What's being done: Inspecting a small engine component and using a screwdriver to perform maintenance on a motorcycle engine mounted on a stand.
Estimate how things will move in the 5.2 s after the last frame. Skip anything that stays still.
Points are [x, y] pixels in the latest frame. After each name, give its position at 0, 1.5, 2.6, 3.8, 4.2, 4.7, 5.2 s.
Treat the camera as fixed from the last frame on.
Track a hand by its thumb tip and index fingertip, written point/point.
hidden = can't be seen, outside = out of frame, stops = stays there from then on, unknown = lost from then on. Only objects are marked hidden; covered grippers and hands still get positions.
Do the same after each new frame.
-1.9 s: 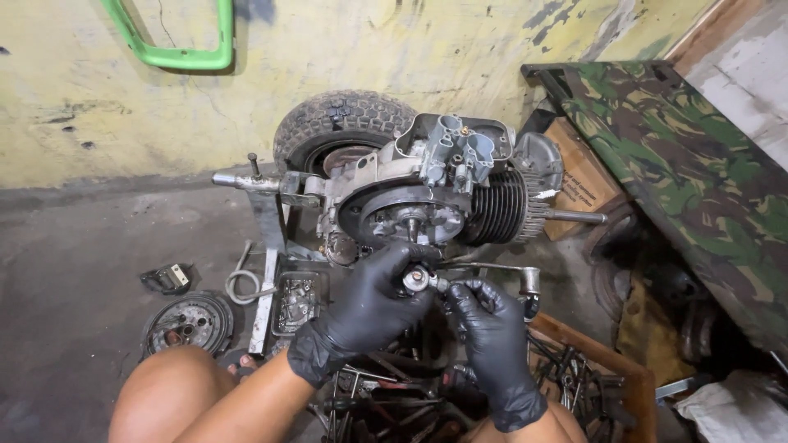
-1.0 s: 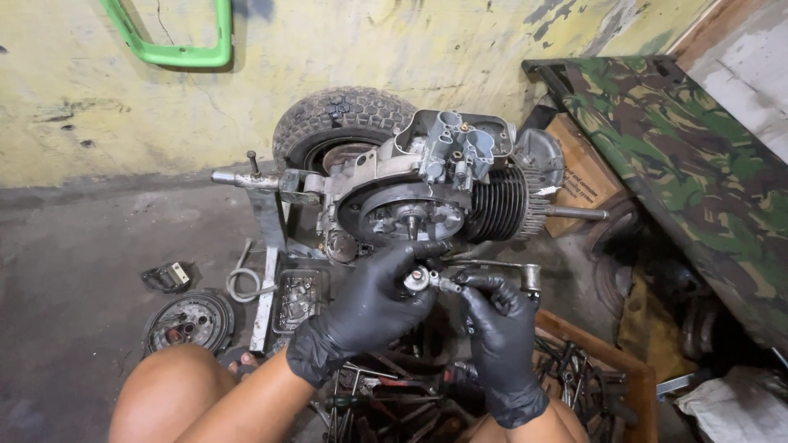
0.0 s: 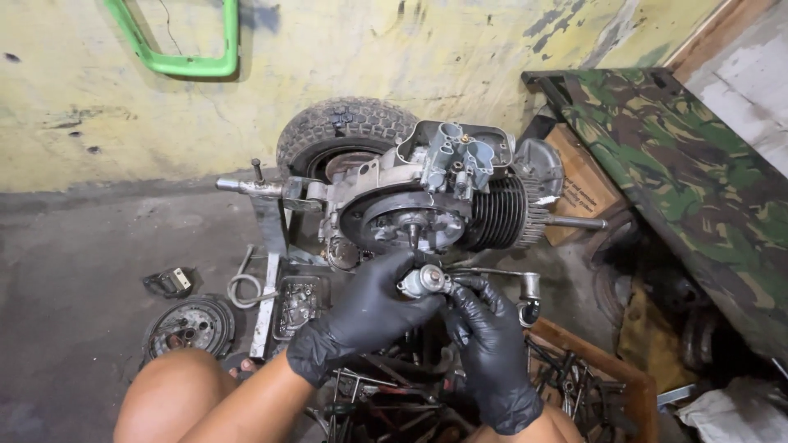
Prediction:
small silver carburetor float cover: [426, 281] [415, 277] stops

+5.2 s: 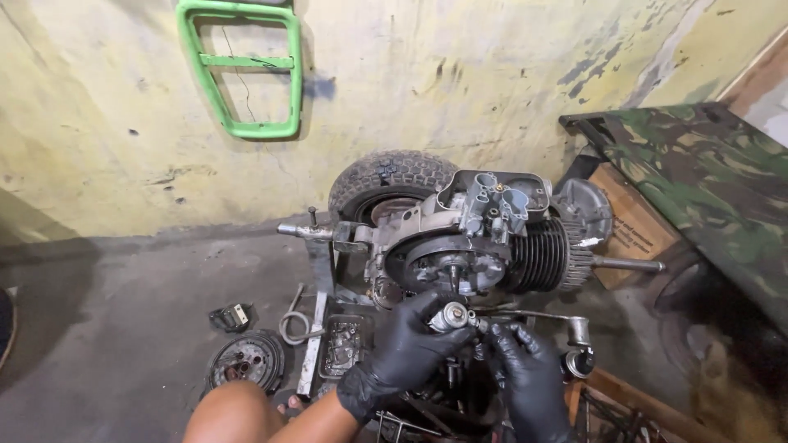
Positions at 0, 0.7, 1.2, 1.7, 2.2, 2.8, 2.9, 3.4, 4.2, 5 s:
small silver carburetor float cover: [451, 317] [450, 316] [454, 316] [451, 316] [450, 314] [362, 306] [338, 308] [299, 333] [305, 335] [322, 326]
metal banjo fuel fitting with bolt: [483, 325] [483, 330] [486, 331] [486, 320] [495, 317] [393, 325] hidden hidden hidden hidden
left hand: [475, 330]/[469, 311] [471, 329]/[466, 314] [475, 331]/[469, 312] [471, 331]/[467, 308] [471, 329]/[468, 306] [383, 319]/[375, 294] [362, 318]/[354, 298] [318, 333]/[308, 320] [323, 333]/[317, 323] [336, 324]/[334, 313]
right hand: [494, 328]/[485, 327] [485, 330]/[485, 324] [500, 325]/[495, 319] [495, 324]/[489, 316] [498, 330]/[497, 326] [398, 330]/[399, 320] [372, 334]/[370, 325] [352, 356]/[350, 359] [340, 361]/[342, 360] [329, 312]/[335, 316]

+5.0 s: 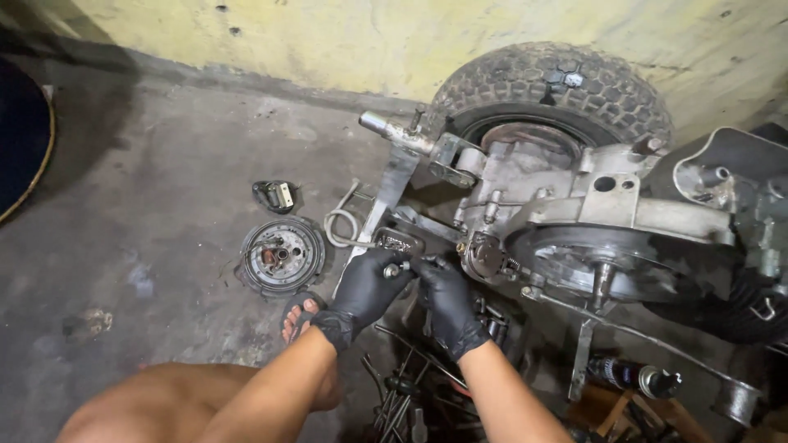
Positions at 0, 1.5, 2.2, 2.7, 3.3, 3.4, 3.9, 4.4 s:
small silver carburetor float cover: [394, 269] [385, 261] [434, 296] [521, 389] [532, 414] [530, 410] [522, 379] [480, 322]
left hand: [412, 274]/[413, 257] [413, 254]/[411, 248] [426, 238]/[443, 236] [533, 425]/[522, 370] outside/[532, 386] outside/[543, 394] [548, 411]/[545, 373] [501, 343]/[493, 310]
right hand: [407, 255]/[412, 261] [400, 282]/[399, 290] [437, 314]/[450, 280] [533, 396]/[529, 368] [554, 425]/[548, 397] [547, 413]/[540, 385] [540, 375]/[541, 349] [514, 318]/[511, 304]

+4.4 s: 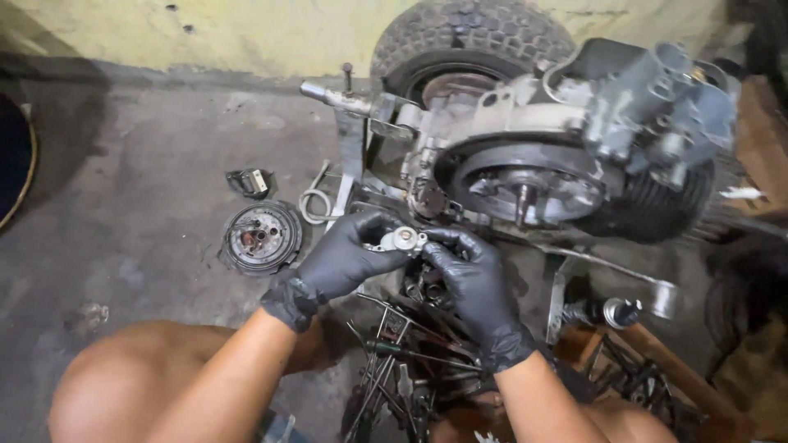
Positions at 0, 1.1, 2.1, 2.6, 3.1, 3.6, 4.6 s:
small silver carburetor float cover: [401, 240] [361, 230] hidden hidden hidden hidden hidden
grey metal carburetor body: [662, 111] hidden hidden hidden [647, 112] [655, 157] [596, 264]
left hand: [417, 252]/[411, 227] [373, 228]/[365, 221] [372, 242]/[371, 247] [488, 265]/[459, 262] [636, 121]/[620, 87] [645, 128]/[622, 139] [597, 261]/[589, 223]
right hand: [432, 233]/[432, 224] [370, 225]/[372, 223] [391, 247]/[391, 249] [482, 266]/[474, 255] [672, 173]/[665, 160] [689, 194]/[664, 174] [673, 298]/[667, 225]

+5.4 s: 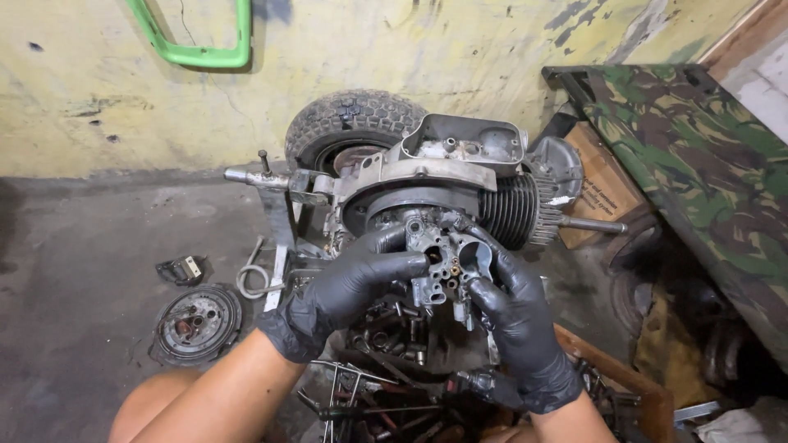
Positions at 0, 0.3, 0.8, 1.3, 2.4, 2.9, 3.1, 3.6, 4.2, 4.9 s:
grey metal carburetor body: [447, 268] [446, 271] [443, 272] [468, 297] [577, 440] [527, 419] [500, 401] [401, 373] [367, 367] [350, 371]
left hand: [427, 262]/[442, 234] [426, 268]/[437, 235] [423, 272]/[433, 250] [456, 295]/[472, 259] [580, 423]/[584, 411] [521, 403]/[536, 399] [485, 382]/[496, 382] [400, 368]/[375, 331] [363, 361]/[342, 331] [352, 363]/[326, 340]
right hand: [472, 274]/[467, 227] [462, 280]/[460, 226] [462, 285]/[462, 228] [492, 307]/[487, 262] unknown

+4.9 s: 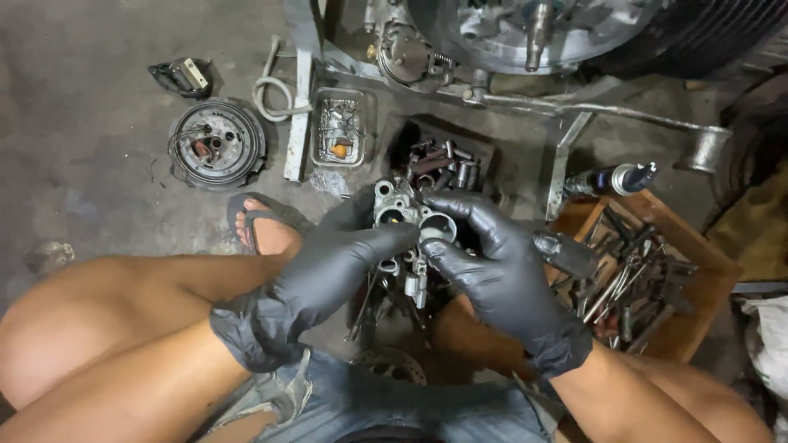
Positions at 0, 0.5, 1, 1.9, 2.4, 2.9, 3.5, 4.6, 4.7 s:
grey metal carburetor body: [410, 236] [396, 235] [346, 215] [352, 210] [400, 215] [393, 241] [452, 217] [482, 221] [484, 227]
left hand: [416, 231]/[372, 186] [412, 239]/[407, 190] [333, 209]/[325, 187] [357, 198]/[350, 181] [416, 184]/[409, 167] [399, 215]/[413, 155] [453, 167]/[472, 162] [468, 157]/[484, 163] [471, 155]/[495, 160]
right hand: [429, 242]/[426, 197] [419, 242]/[411, 200] [388, 192]/[380, 193] [359, 239]/[359, 229] [470, 178]/[483, 171] [565, 276]/[541, 199] [631, 189]/[628, 130] unknown

